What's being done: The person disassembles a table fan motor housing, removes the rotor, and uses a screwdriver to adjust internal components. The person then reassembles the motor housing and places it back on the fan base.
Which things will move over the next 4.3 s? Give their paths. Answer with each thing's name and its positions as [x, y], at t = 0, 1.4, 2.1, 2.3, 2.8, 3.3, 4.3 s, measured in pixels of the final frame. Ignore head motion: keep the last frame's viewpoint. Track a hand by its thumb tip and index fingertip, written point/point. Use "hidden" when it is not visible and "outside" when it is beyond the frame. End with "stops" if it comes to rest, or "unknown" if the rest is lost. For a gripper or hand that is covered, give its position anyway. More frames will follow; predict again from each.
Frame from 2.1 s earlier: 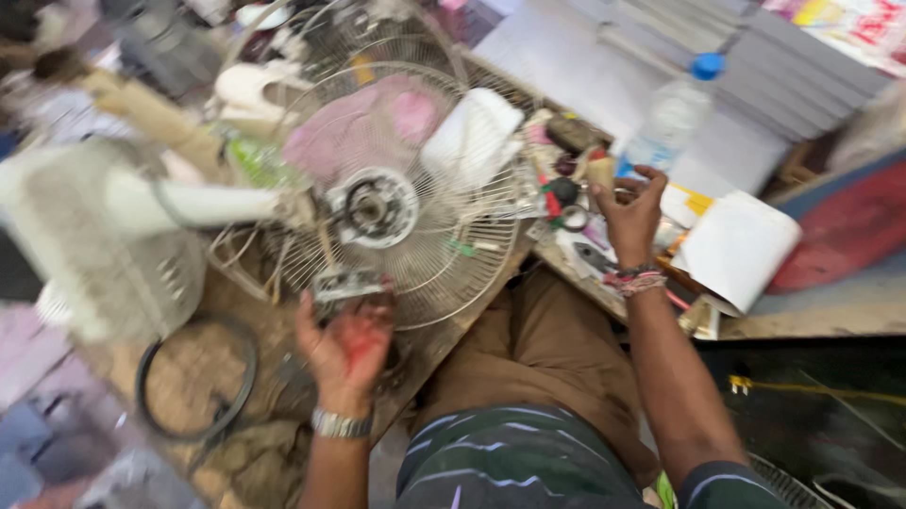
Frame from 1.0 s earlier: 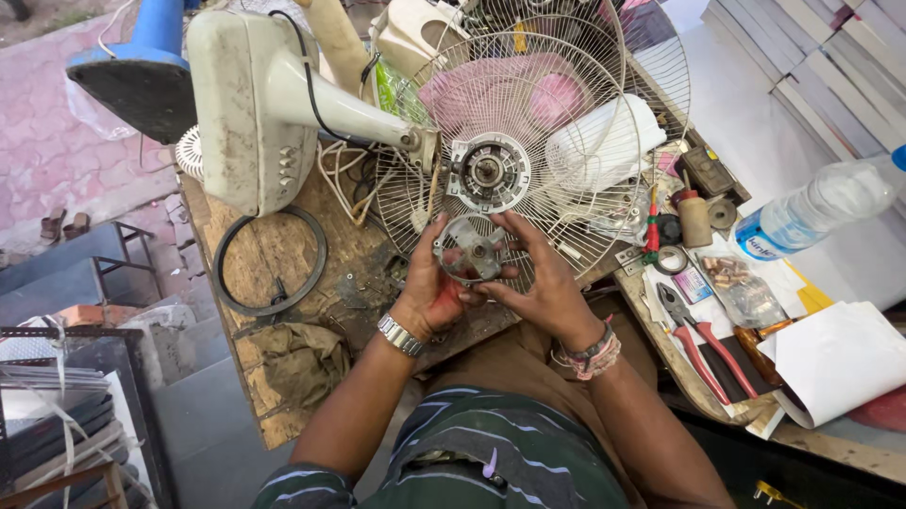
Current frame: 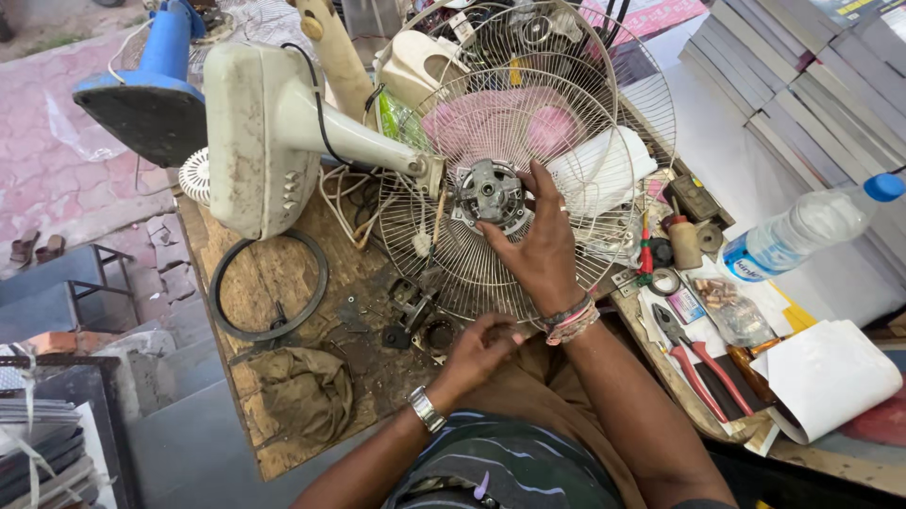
round grey metal motor end cover: [490, 192] [484, 186] [487, 187] [496, 163] [563, 193] [567, 187] [567, 187]
left hand: [522, 338]/[519, 320] [407, 435]/[397, 451] [462, 364]/[464, 349] [464, 365]/[467, 351] [417, 306]/[408, 282] [423, 308]/[407, 287] [410, 283]/[403, 246]
right hand: [478, 229]/[539, 161] [499, 285]/[532, 222] [473, 237]/[485, 139] [485, 215]/[515, 122] [547, 231]/[583, 157] [450, 334]/[453, 313] [428, 295]/[437, 279]

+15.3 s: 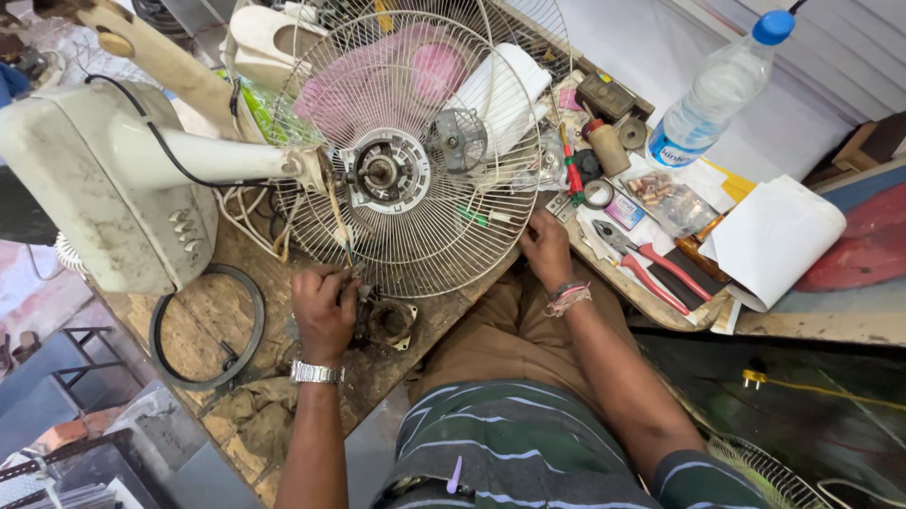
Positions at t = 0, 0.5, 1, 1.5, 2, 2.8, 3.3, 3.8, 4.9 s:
dark motor gearbox assembly with shaft: [360, 301] [360, 304] [359, 295] [367, 296] [365, 295] [362, 296] [373, 291] stops
yellow-handled screwdriver: hidden hidden hidden hidden hidden hidden hidden [490, 359] [411, 237]
left hand: [356, 280]/[347, 276] [353, 286]/[347, 278] [371, 275]/[352, 259] [369, 276]/[358, 262] [366, 276]/[358, 261] [363, 278]/[357, 263] [371, 278]/[368, 253] [376, 270]/[379, 251] [394, 275]/[385, 246]
right hand: [517, 228]/[519, 215] [521, 212]/[535, 190] [461, 502]/[434, 492] [452, 485]/[440, 471] [432, 483]/[428, 472] [508, 487]/[504, 467] [491, 480]/[485, 449] [491, 298]/[472, 304] [409, 233]/[417, 218]

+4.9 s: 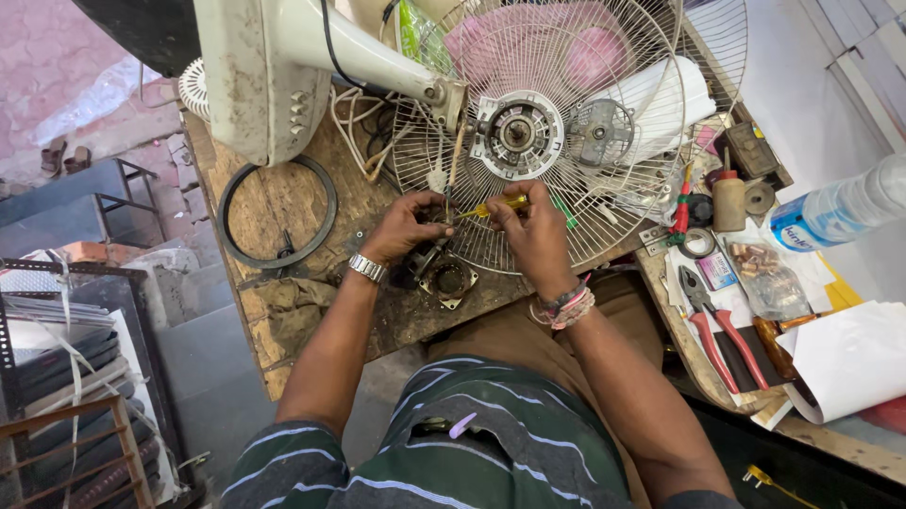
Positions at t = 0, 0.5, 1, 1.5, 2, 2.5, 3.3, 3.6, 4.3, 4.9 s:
yellow-handled screwdriver: [493, 208] [478, 204] [477, 205] [480, 210] [476, 208] [491, 205] [475, 206] stops
right hand: [493, 202]/[506, 192] [477, 200]/[479, 190] [475, 216]/[471, 196] [479, 205]/[489, 185] [476, 213]/[468, 193] [483, 207]/[490, 199] [472, 199]/[479, 195] [472, 202]/[487, 199] [474, 210]/[486, 197] [467, 197]/[463, 184]

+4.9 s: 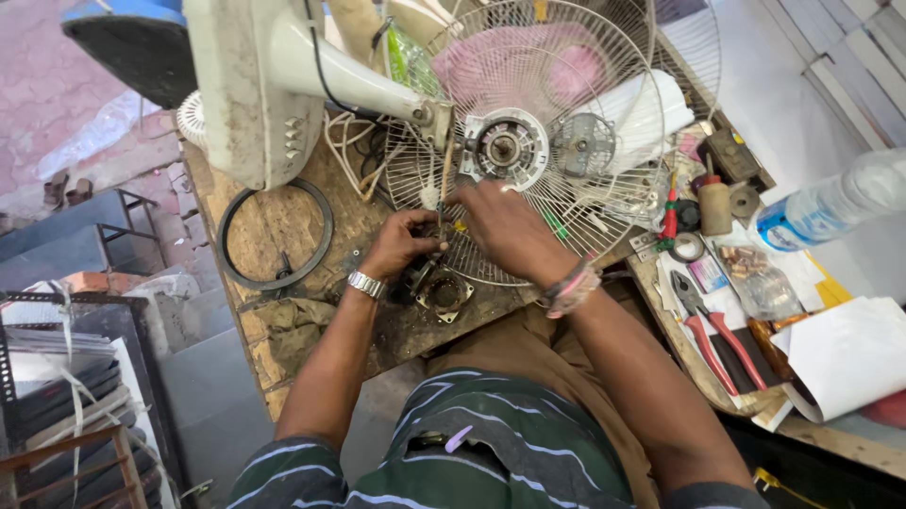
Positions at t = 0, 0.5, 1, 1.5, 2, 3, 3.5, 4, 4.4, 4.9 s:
yellow-handled screwdriver: [463, 225] [470, 221] [478, 214] [465, 224] [462, 218] [454, 219] [451, 223] [453, 224] [454, 226] [478, 211]
right hand: [460, 212]/[456, 199] [465, 230]/[472, 207] [479, 215]/[482, 207] [468, 228]/[470, 218] [460, 212]/[468, 204] [451, 208]/[474, 206] [449, 217]/[457, 205] [446, 228]/[446, 212] [461, 232]/[455, 210] [476, 216]/[478, 205]

